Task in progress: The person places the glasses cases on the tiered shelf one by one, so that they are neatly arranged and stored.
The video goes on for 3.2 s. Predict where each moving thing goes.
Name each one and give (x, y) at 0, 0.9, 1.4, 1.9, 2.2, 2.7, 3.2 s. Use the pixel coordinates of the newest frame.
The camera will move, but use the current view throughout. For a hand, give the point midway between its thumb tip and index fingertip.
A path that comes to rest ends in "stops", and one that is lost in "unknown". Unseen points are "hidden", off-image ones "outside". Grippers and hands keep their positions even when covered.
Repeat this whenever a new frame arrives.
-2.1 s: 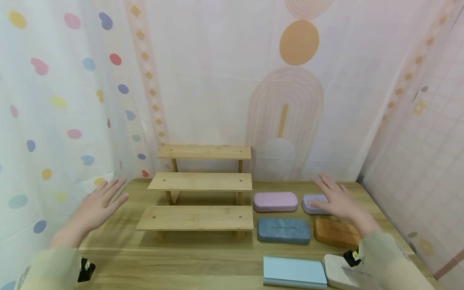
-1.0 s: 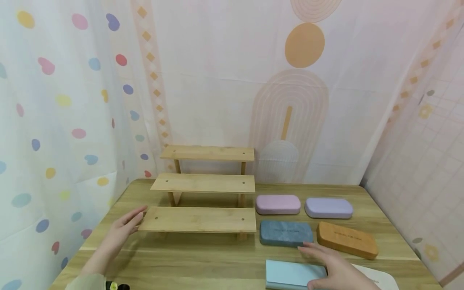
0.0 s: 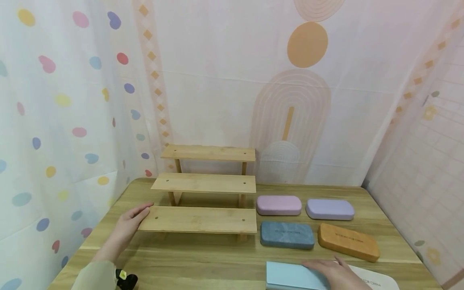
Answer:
light blue glasses case: (297, 276) (298, 276) (297, 272) (298, 255) (297, 247) (294, 228) (286, 211)
right hand: (293, 277) (297, 274) (295, 267) (297, 252) (297, 243) (295, 224) (286, 207)

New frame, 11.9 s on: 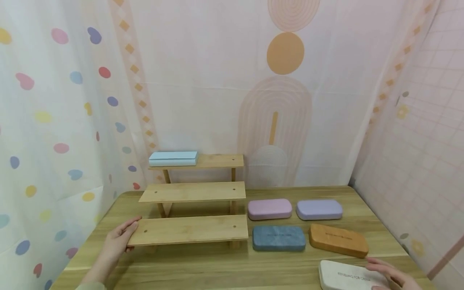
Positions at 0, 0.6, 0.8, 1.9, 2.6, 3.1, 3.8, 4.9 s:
cream white glasses case: (352, 277) (354, 277) (353, 277) (353, 275) (350, 272) (347, 270) (336, 260) (277, 207)
right hand: (353, 271) (354, 278) (353, 279) (352, 277) (350, 273) (345, 268) (335, 258) (275, 206)

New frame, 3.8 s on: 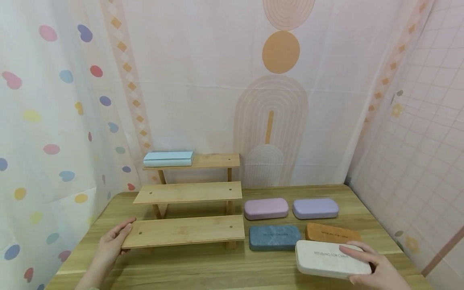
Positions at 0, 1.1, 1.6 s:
cream white glasses case: (333, 259) (273, 206) (249, 178)
right hand: (332, 257) (271, 205) (248, 177)

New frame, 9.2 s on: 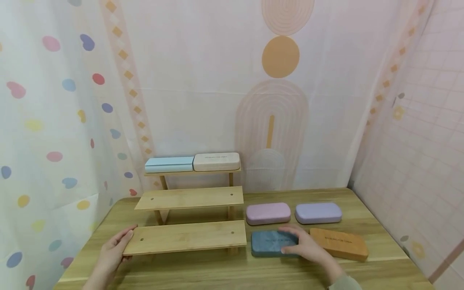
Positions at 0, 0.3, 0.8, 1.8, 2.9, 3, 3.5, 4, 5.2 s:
dark teal glasses case: (278, 243) (277, 243) (277, 243) (277, 243) (281, 236) (281, 235) (282, 227) (281, 224) (255, 203)
right hand: (268, 237) (267, 239) (268, 242) (269, 242) (273, 237) (274, 236) (275, 226) (274, 224) (249, 203)

